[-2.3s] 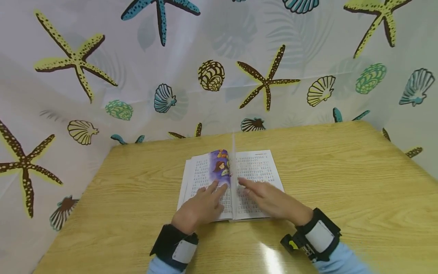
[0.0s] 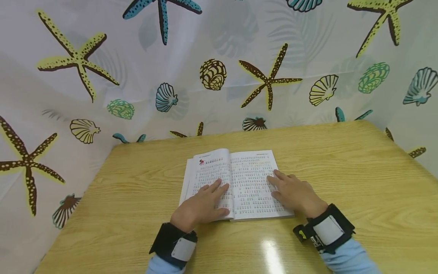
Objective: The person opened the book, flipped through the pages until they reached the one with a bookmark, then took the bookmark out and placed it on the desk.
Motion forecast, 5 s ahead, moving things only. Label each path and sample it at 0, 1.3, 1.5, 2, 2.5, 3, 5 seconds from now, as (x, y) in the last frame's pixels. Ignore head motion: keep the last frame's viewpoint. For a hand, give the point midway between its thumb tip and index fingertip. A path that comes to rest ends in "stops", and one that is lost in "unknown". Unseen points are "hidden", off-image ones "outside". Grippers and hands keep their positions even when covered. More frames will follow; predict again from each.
right hand: (269, 184) (274, 177) (263, 174) (231, 205) (232, 205) (233, 205) (272, 182)

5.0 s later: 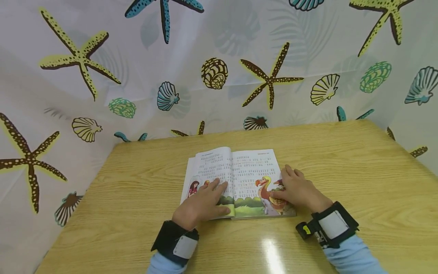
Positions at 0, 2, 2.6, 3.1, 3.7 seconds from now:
right hand: (273, 181) (233, 204) (240, 198) (267, 182) (271, 180)

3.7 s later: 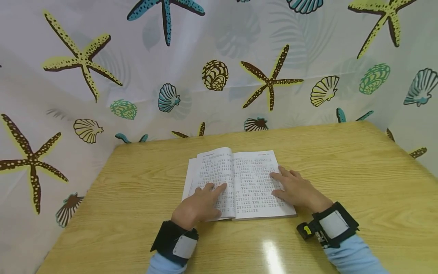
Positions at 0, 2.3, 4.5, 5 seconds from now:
right hand: (271, 181) (240, 201) unknown

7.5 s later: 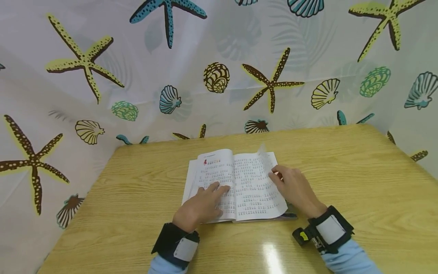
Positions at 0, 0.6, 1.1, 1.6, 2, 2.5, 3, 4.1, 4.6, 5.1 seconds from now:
left hand: (227, 198) (226, 194) (230, 182) (228, 195) unknown
right hand: (266, 172) (234, 208) (237, 205) (251, 194) (269, 185) (276, 181) (279, 180) (239, 205) (241, 203) (247, 195)

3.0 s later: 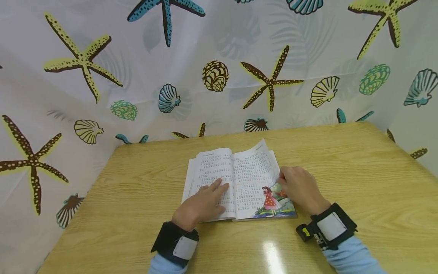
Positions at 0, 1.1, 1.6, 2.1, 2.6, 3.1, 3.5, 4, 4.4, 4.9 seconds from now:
left hand: (228, 194) (224, 191) (229, 173) (231, 194) (232, 196) (231, 196) (231, 195) (231, 195) (230, 195) (208, 174)
right hand: (279, 179) (239, 203) (241, 201) (247, 194) (270, 183) (276, 180) (278, 178) (277, 176) (243, 189) (239, 202)

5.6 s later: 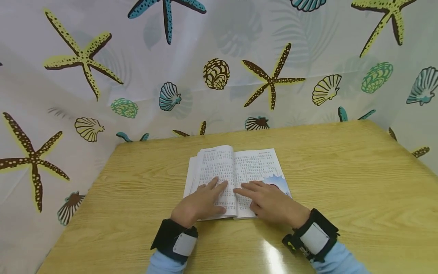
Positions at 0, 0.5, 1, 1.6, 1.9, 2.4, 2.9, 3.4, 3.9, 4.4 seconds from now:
right hand: (244, 194) (270, 184) (277, 180) (278, 183) (276, 175) (246, 176) (233, 205) (235, 204) (257, 188) (279, 179)

